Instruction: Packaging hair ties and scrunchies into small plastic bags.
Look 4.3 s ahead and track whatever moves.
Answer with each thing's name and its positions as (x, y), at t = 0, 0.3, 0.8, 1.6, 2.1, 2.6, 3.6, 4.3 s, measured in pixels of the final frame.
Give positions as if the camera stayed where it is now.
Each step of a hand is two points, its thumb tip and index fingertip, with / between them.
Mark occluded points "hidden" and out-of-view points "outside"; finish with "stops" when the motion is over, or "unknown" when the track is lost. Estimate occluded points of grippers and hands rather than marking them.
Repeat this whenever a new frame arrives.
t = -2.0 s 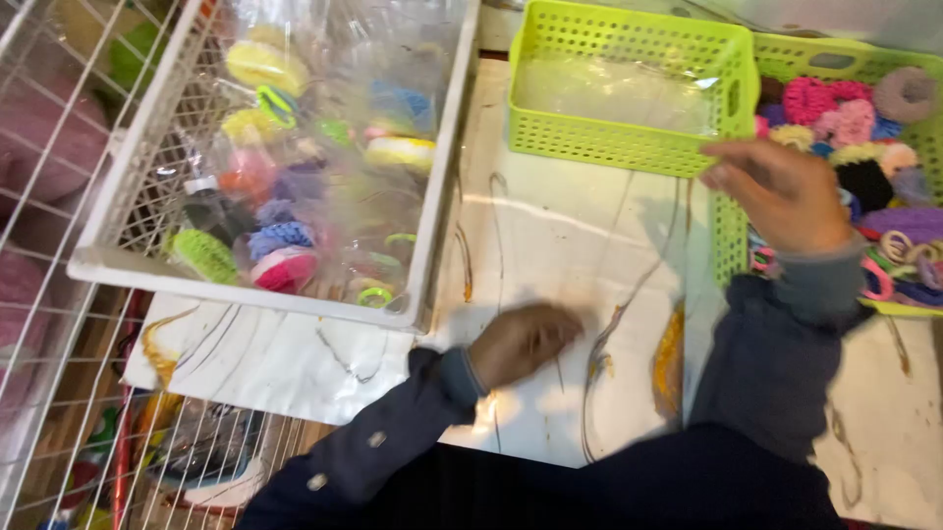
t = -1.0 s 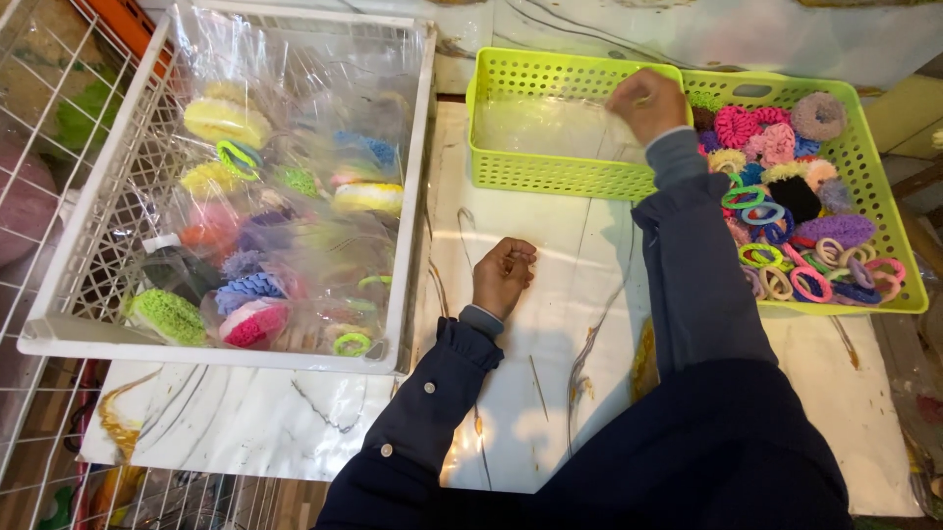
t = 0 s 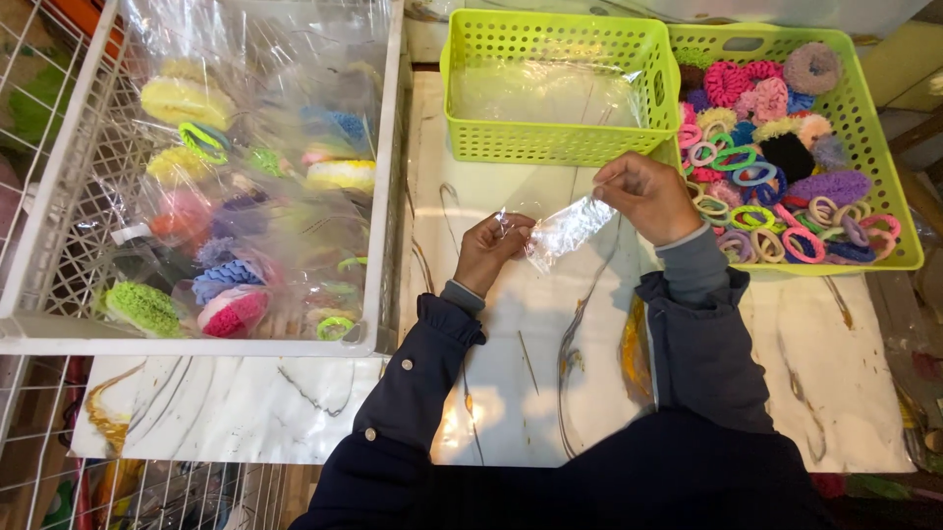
small clear plastic bag: (560, 224) (575, 248) (592, 238) (553, 240) (559, 240) (558, 240) (571, 253) (566, 260)
bright green hair tie: (734, 159) (734, 159) (734, 159) (738, 160) (740, 161) (756, 129) (588, 239) (571, 240)
left hand: (524, 234)/(531, 226) (536, 242)/(546, 237) (535, 253)/(554, 244) (548, 267)/(552, 260) (553, 266)/(553, 254) (549, 264)/(550, 249) (553, 266)/(552, 255) (539, 252)/(543, 236)
right hand: (600, 188)/(602, 175) (578, 214)/(574, 169) (623, 196)/(615, 188) (686, 174)/(679, 158) (725, 192)/(732, 168) (779, 155)/(791, 146) (616, 241)/(608, 235) (591, 257)/(587, 225)

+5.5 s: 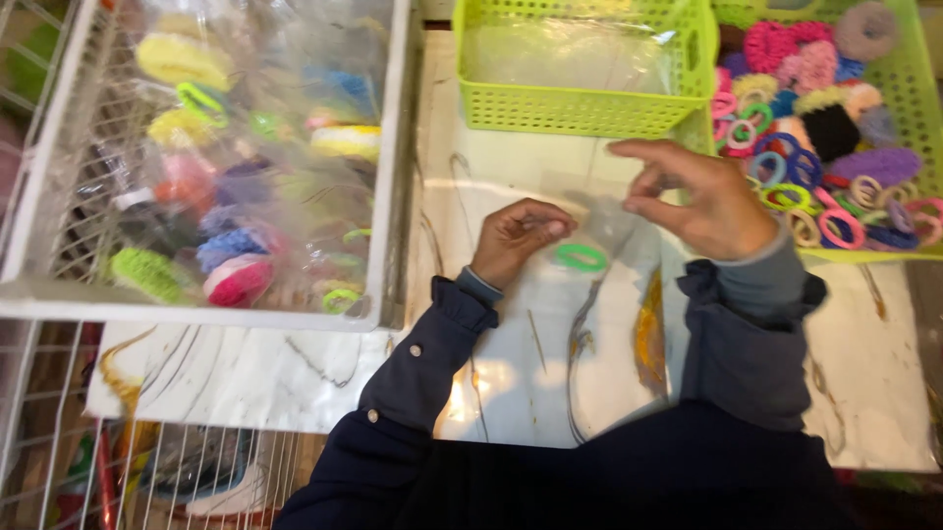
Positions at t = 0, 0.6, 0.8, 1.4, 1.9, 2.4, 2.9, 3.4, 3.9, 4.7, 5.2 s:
small clear plastic bag: (586, 236) (151, 191) (57, 63) (176, 101) (158, 87) (136, 56) (165, 87) (182, 78) stops
bright green hair tie: (581, 258) (162, 202) (58, 67) (185, 119) (156, 103) (131, 60) (164, 101) (179, 88) stops
left hand: (559, 227)/(564, 217) (127, 161)/(118, 144) (7, 21)/outside (148, 85)/(145, 75) (115, 70)/(116, 62) (102, 60)/(78, 42) (127, 79)/(125, 62) (135, 76)/(70, 37) (309, 284)/(309, 269) (513, 201)/(521, 185) (516, 197)/(526, 186)
right hand: (630, 208)/(615, 151) (706, 171)/(698, 135) (697, 175)/(684, 143) (691, 181)/(674, 149) (684, 189)/(667, 158) (682, 189)/(666, 159) (683, 193)/(665, 164) (678, 201)/(661, 172) (676, 187)/(662, 160) (574, 88)/(591, 29) (626, 8)/outside

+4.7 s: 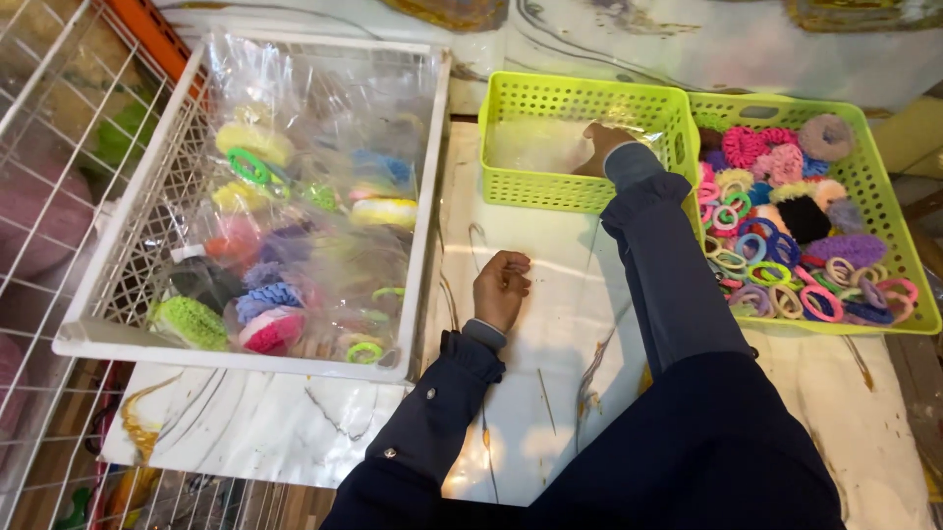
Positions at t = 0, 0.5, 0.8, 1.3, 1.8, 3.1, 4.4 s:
small clear plastic bag: hidden (608, 133) (591, 242) (573, 276) (589, 296) (578, 302) (576, 306)
pale cream hair tie: hidden hidden hidden (723, 264) (723, 264) (754, 242) (586, 317)
left hand: (518, 276)/(527, 263) (522, 274)/(532, 264) (519, 260)/(549, 260) (533, 279)/(534, 273) (554, 305)/(576, 304) (564, 326)/(566, 314) (563, 319)/(570, 301)
right hand: (573, 180)/(588, 133) (619, 124)/(636, 118) (630, 234)/(634, 229) (606, 286)/(597, 264) (609, 295)/(600, 294) (760, 247)/(769, 246) (594, 331)/(584, 308)

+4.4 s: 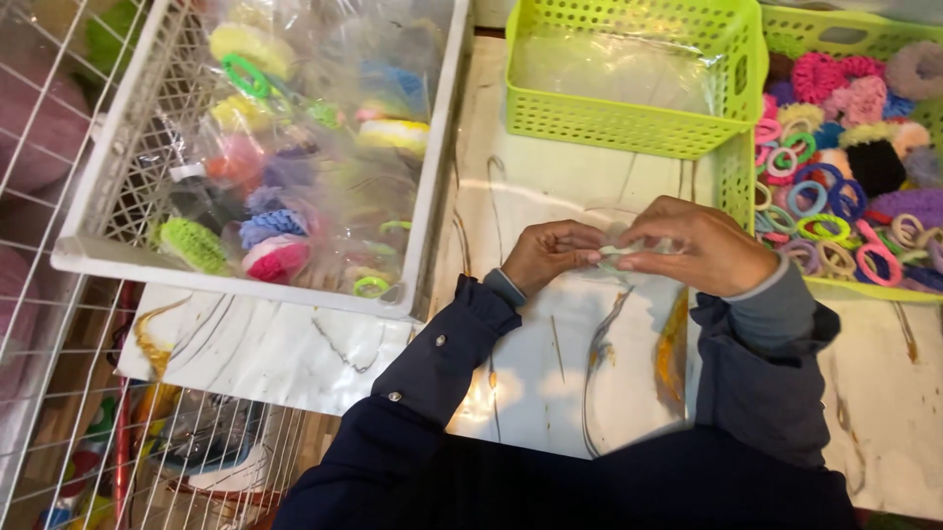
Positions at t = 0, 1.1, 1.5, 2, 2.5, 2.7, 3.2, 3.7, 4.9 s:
small clear plastic bag: (611, 243) (183, 39) (230, 55) (247, 70) (244, 70) (244, 68) (241, 58) (250, 73) (239, 78)
pale cream hair tie: (625, 253) (163, 40) (222, 67) (246, 85) (239, 85) (239, 82) (239, 66) (246, 84) (256, 97)
left hand: (594, 257)/(603, 239) outside (181, 23)/(178, 19) (210, 47)/(194, 52) (200, 44)/(180, 44) (194, 44)/(176, 45) (182, 33)/(177, 40) (192, 44)/(186, 50) (211, 93)/(181, 74)
right hand: (630, 269)/(622, 245) (774, 200)/(751, 177) (789, 204)/(763, 183) (777, 207)/(752, 189) (761, 213)/(737, 194) (764, 213)/(739, 194) (753, 214)/(729, 199) (750, 216)/(723, 204) (743, 219)/(717, 207)

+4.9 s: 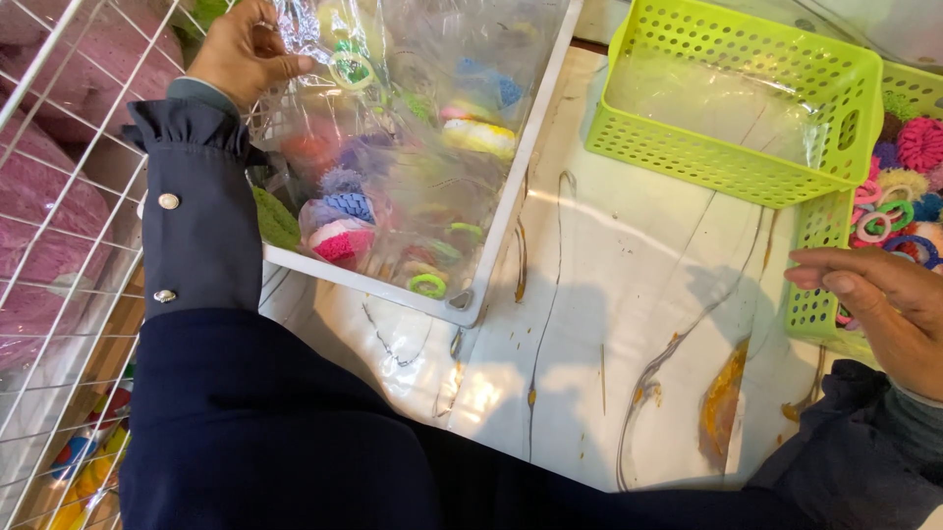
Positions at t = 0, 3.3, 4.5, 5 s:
small clear plastic bag: (333, 47) (323, 48) hidden (359, 38)
pale cream hair tie: (351, 69) (325, 48) hidden (347, 50)
left hand: (304, 58)/(280, 35) (258, 10)/(269, 11) unknown
right hand: (837, 275)/(805, 256) (804, 285)/(784, 264) (797, 291)/(782, 273) (783, 265)/(777, 242)

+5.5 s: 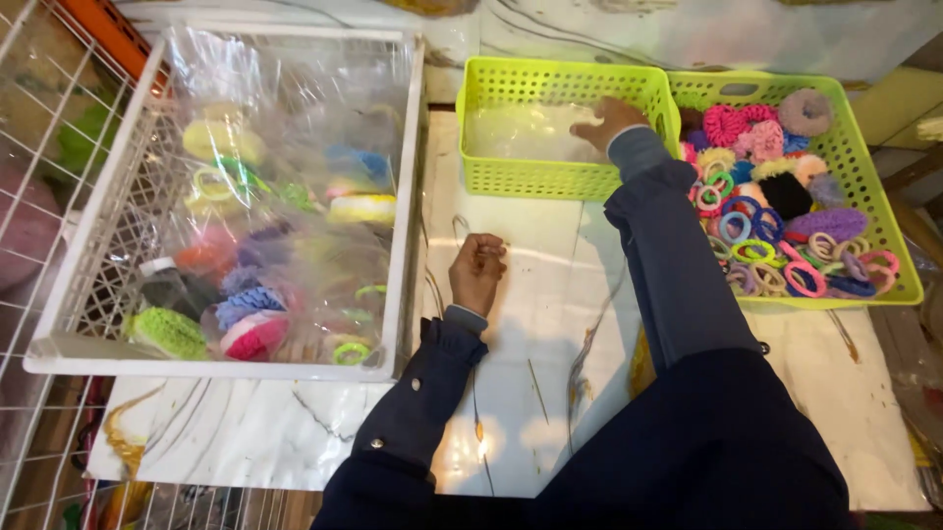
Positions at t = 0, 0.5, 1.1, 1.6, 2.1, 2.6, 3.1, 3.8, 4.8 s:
small clear plastic bag: hidden (583, 128) (609, 189) (566, 272) (561, 269) (560, 270) (561, 281) (571, 292) (556, 278)
neon yellow hair tie: (753, 252) (753, 252) (753, 252) (753, 252) (753, 252) (754, 215) (592, 264) (607, 265) (556, 302)
left hand: (493, 251)/(498, 245) (498, 259)/(504, 254) (505, 255)/(514, 252) (537, 290)/(546, 287) (545, 301)/(547, 294) (546, 303)/(547, 294) (547, 307)/(550, 296) (548, 315)/(554, 295) (531, 286)/(540, 275)
right hand: (573, 132)/(597, 113) (596, 139)/(618, 109) (651, 182)/(648, 178) (593, 251)/(585, 244) (754, 243)/(767, 241) (760, 227)/(770, 218) (590, 265)/(598, 252) (601, 265)/(608, 254) (569, 306)/(564, 292)

